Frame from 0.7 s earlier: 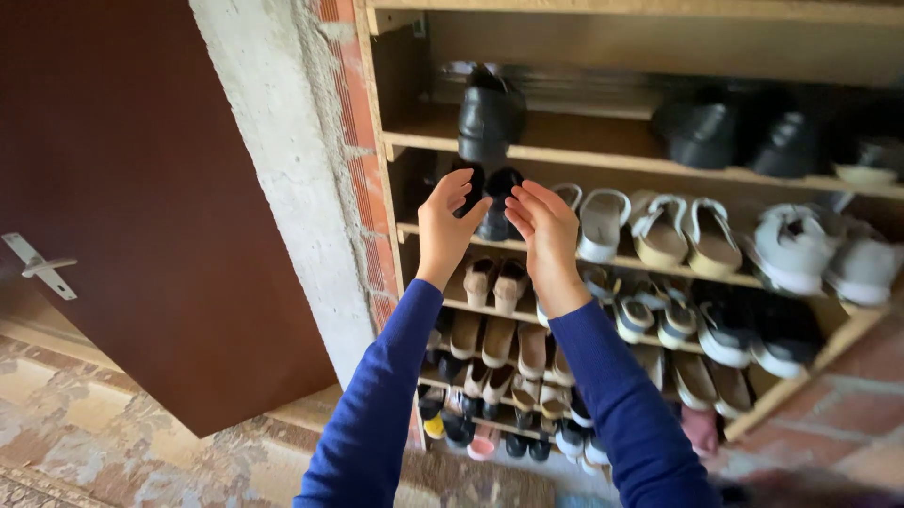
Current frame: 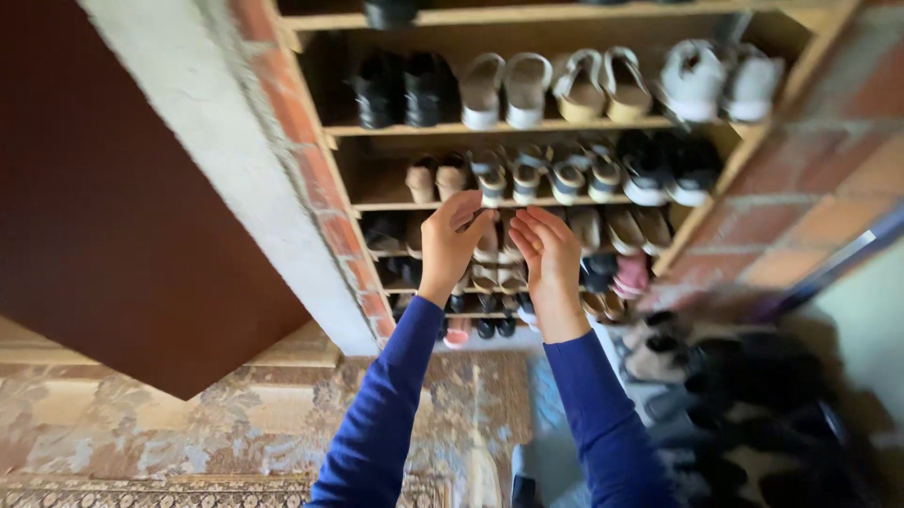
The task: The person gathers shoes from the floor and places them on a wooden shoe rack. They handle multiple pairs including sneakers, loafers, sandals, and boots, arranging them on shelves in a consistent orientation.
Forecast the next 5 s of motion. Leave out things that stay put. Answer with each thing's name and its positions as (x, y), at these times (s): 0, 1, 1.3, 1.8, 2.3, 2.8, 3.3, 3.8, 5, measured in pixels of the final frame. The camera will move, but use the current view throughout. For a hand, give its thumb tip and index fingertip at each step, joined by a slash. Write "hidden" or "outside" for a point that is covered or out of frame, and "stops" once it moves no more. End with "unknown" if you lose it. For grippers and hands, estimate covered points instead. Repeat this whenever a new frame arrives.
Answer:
black leather lace-up shoe: hidden (740, 339) (740, 339) (740, 339) (752, 343) (760, 337) (772, 323) (703, 299) (415, 228)
left hand: (492, 212)/(481, 192) (700, 312)/(701, 299) (721, 313)/(720, 304) (737, 320)/(733, 314) (733, 325)/(726, 321) (731, 329)/(726, 315) (768, 339)/(748, 292) (706, 335)/(683, 282) (421, 316)/(365, 263)
right hand: (531, 219)/(529, 209) (743, 342)/(742, 335) (761, 346)/(762, 344) (743, 357)/(751, 365) (732, 336)/(745, 348) (732, 340)/(749, 354) (758, 338)/(762, 337) (703, 322)/(702, 321) (422, 252)/(430, 250)

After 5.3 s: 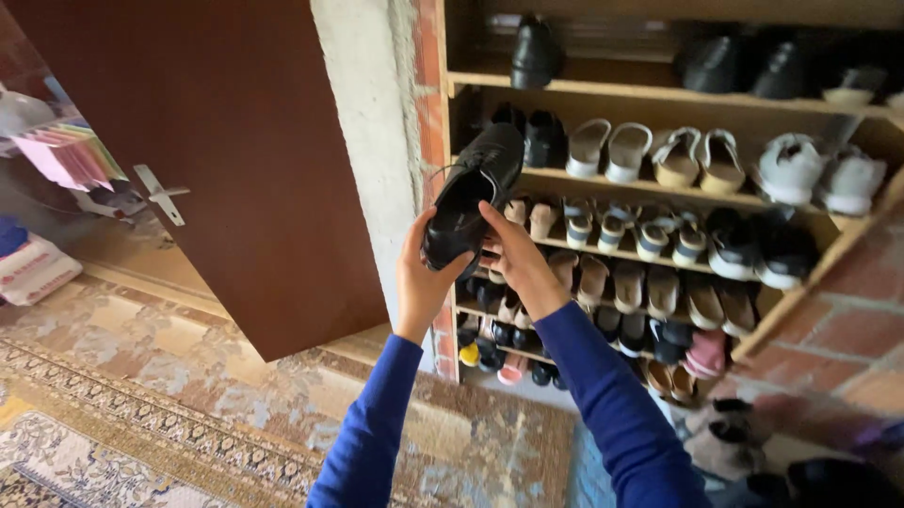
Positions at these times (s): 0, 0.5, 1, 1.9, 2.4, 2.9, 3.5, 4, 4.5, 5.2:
black leather lace-up shoe: (473, 195) (440, 122) (441, 76) (461, 70) (472, 62) (470, 64) (471, 64) (468, 66) (466, 67) (461, 72)
black leather lace-up shoe: (534, 54) (534, 54) (534, 54) (534, 54) (534, 54) (465, 61) (474, 61) (493, 66) (502, 69) (519, 79)
left hand: (471, 253)/(433, 206) (451, 174)/(413, 127) (441, 115)/(413, 73) (462, 99)/(437, 42) (480, 99)/(460, 57) (479, 96)/(460, 57) (482, 102)/(456, 57) (479, 99)/(452, 53) (477, 108)/(452, 56) (463, 121)/(435, 83)
right hand: (477, 204)/(479, 216) (456, 117)/(451, 138) (460, 71)/(455, 96) (484, 60)/(482, 68) (524, 103)/(560, 89) (516, 104)/(552, 86) (494, 90)/(539, 74) (498, 96)/(539, 79) (497, 98)/(539, 81) (521, 138)/(553, 127)

